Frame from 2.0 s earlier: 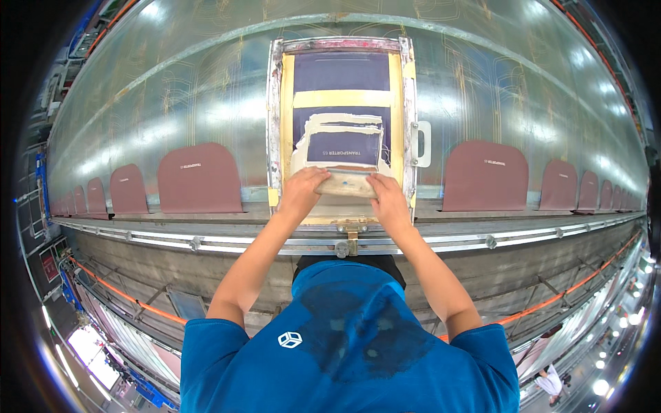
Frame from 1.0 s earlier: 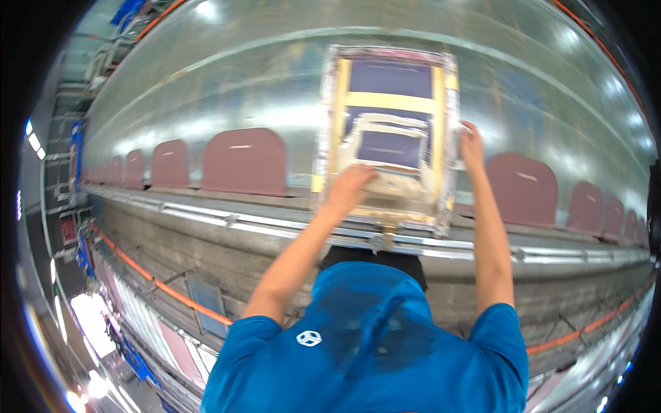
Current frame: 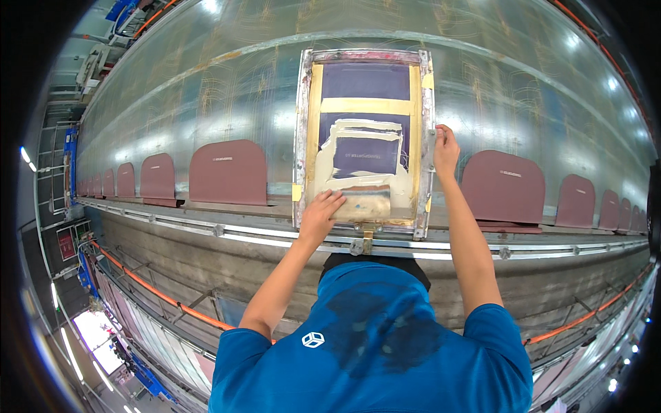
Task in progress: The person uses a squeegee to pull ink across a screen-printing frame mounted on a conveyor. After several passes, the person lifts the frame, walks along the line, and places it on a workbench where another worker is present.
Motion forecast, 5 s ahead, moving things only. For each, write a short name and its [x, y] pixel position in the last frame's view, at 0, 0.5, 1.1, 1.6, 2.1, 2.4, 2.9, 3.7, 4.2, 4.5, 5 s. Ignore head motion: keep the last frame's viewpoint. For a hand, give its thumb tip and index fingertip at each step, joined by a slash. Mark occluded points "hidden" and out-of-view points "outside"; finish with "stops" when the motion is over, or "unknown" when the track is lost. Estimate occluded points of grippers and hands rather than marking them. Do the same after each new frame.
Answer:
wooden squeegee: [362, 202] [360, 141] [363, 137] [366, 141] [364, 192] [383, 197] [371, 217] [359, 195] [356, 200] [365, 152] [363, 144]
metal screen-printing frame: [365, 140] [360, 138] [360, 138] [360, 138] [360, 138] [379, 143] [366, 158] [355, 138] stops
left hand: [332, 216]/[344, 197] [332, 152]/[344, 137] [335, 145]/[346, 132] [340, 148]/[351, 135] [335, 193]/[348, 180] [355, 203]/[369, 189] [347, 229]/[357, 213] [327, 201]/[341, 183] [327, 196]/[341, 183] [334, 160]/[348, 144] [333, 155]/[345, 139]
right hand: [440, 129]/[439, 127] [383, 152]/[386, 135] [388, 153]/[385, 133] [392, 158]/[390, 140] [406, 177]/[414, 162] [451, 138]/[451, 134] [437, 157]/[436, 154] [416, 153]/[424, 138] [381, 213]/[377, 192] [393, 170]/[391, 149] [392, 166]/[390, 146]

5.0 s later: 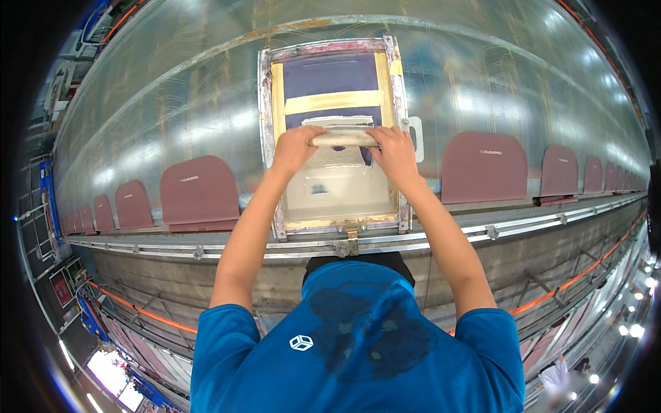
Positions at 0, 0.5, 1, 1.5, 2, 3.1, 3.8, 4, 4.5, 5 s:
wooden squeegee: [342, 138] [342, 189] [276, 217] [104, 158] [162, 175] [206, 103] [181, 288] [180, 335] [172, 387] [250, 190]
metal screen-printing frame: [335, 132] [335, 132] [269, 149] [97, 91] [309, 119] [309, 119] [309, 119] [165, 241] [146, 347] [249, 95]
left hand: [314, 153]/[323, 135] [312, 198]/[323, 182] [251, 227]/[256, 207] [96, 191]/[92, 163] [151, 190]/[150, 172] [192, 111]/[198, 97] [165, 287]/[163, 275] [165, 336]/[159, 326] [167, 388]/[160, 383] [219, 207]/[225, 182]
right hand: [373, 155]/[369, 137] [399, 151]/[406, 137] [366, 117]/[369, 114] [151, 28]/[160, 27] [182, 109]/[192, 96] [223, 105]/[219, 91] [209, 268]/[215, 243] [238, 230]/[251, 205] [181, 375]/[181, 368] [337, 64]/[340, 59]

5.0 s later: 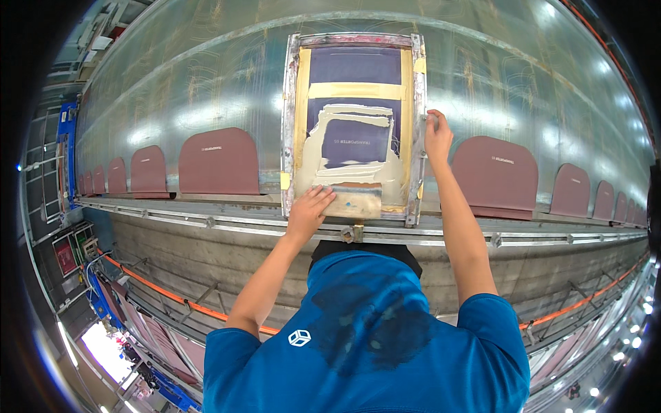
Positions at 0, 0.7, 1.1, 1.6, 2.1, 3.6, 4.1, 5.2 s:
wooden squeegee: [351, 201] [337, 75] [358, 56] [368, 52] [361, 171] [414, 153] [410, 136] [426, 170]
metal screen-printing frame: [354, 124] [355, 104] stops
left hand: [320, 210]/[332, 193] [315, 78]/[325, 68] [340, 59]/[347, 53] [347, 57]/[355, 50] [331, 171]/[345, 158] [390, 156]/[403, 145] [393, 135]/[402, 127] [404, 168]/[414, 160]
right hand: [428, 119]/[429, 114] [357, 83]/[354, 69] [373, 65]/[371, 54] [385, 63]/[383, 52] [424, 134]/[435, 120] [457, 127]/[462, 119] [425, 144]/[424, 133] [444, 183]/[445, 167]

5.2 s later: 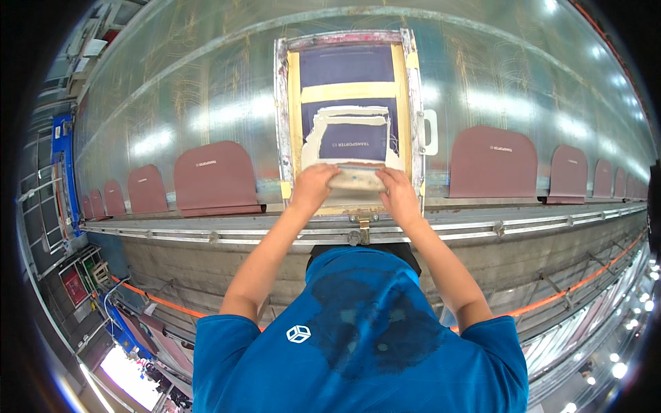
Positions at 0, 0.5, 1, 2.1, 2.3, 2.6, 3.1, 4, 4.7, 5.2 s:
wooden squeegee: [355, 180] [405, 233] [390, 239] [388, 228] [389, 245] [391, 217] [391, 208] [414, 241] [372, 260] [384, 204]
metal screen-printing frame: [349, 122] [384, 149] [371, 160] [391, 221] [391, 221] [391, 221] [391, 221] [417, 192] [373, 198] [375, 199]
left hand: [326, 182]/[338, 170] [379, 242]/[391, 227] [368, 255]/[375, 237] [361, 233]/[372, 222] [362, 247]/[375, 237] [362, 223]/[373, 210] [363, 215]/[373, 201] [384, 250]/[397, 235] [346, 272]/[356, 256] [353, 213]/[364, 198]
right hand: [383, 192]/[379, 172] [468, 162]/[469, 156] [456, 168]/[456, 163] [410, 242]/[409, 228] [412, 253]/[410, 239] [418, 229]/[414, 214] [418, 219]/[415, 205] [484, 169]/[483, 166] [447, 179]/[445, 175] [407, 215]/[413, 197]

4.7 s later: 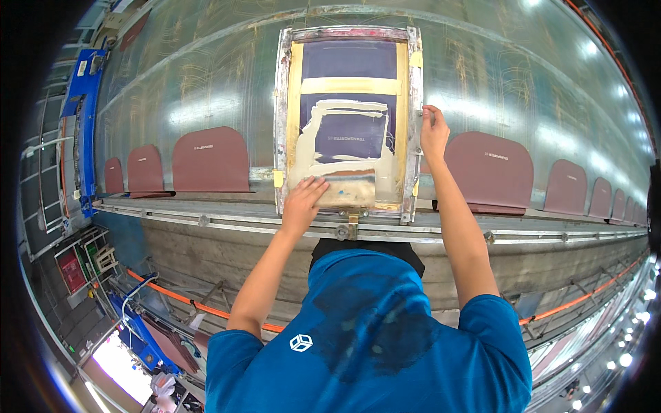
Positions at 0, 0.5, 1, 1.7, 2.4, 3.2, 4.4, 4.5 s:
wooden squeegee: [345, 191] [360, 126] [357, 142] [359, 118] [349, 209] [351, 125] [338, 179] [338, 183]
metal screen-printing frame: [349, 119] [350, 116] [350, 116] [350, 116] [350, 116] [350, 116] [338, 106] [342, 110]
left hand: [316, 204]/[328, 183] [327, 135]/[340, 120] [326, 150]/[339, 134] [328, 128]/[339, 111] [319, 215]/[332, 197] [293, 148]/[291, 137] [312, 188]/[331, 172] [309, 194]/[328, 177]
right hand: [427, 110]/[425, 108] [383, 137]/[390, 121] [387, 157]/[385, 138] [388, 134]/[384, 116] [376, 224]/[367, 205] [380, 149]/[376, 148] [410, 92]/[412, 87] [415, 92]/[414, 89]

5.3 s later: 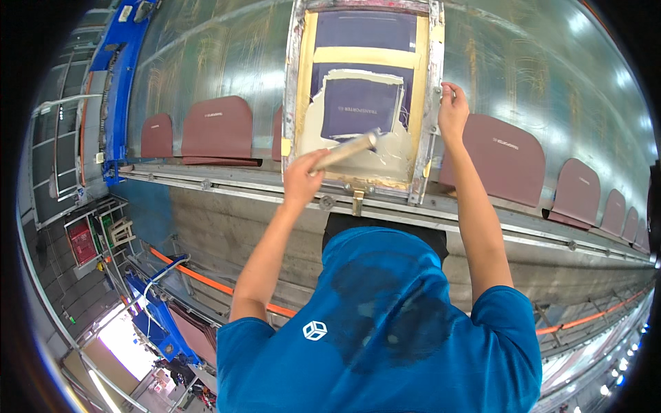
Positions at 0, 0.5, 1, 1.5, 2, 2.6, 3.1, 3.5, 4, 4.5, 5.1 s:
wooden squeegee: [344, 152] [345, 153] [361, 104] [362, 159] [361, 151] [364, 139] [364, 153] [331, 142] [304, 164] [306, 115] [309, 119]
metal screen-printing frame: [362, 95] [364, 103] [361, 96] [361, 96] [361, 96] [361, 96] [364, 102] [333, 91] [309, 104] [301, 105] [301, 105]
left hand: [324, 171]/[328, 152] [326, 162]/[326, 149] [334, 114]/[340, 102] [331, 157]/[347, 145] [332, 153]/[347, 141] [336, 141]/[349, 129] [338, 159]/[350, 145] [308, 156]/[317, 137] [281, 176]/[290, 159] [285, 126]/[297, 113] [287, 125]/[297, 114]
right hand: [446, 85]/[444, 84] [445, 94]/[444, 93] [392, 104]/[401, 85] [386, 174]/[384, 153] [387, 171]/[385, 150] [389, 157]/[389, 138] [442, 93]/[447, 86] [413, 76]/[415, 76] [381, 90]/[382, 89] [334, 111]/[344, 96] [335, 133]/[332, 116]

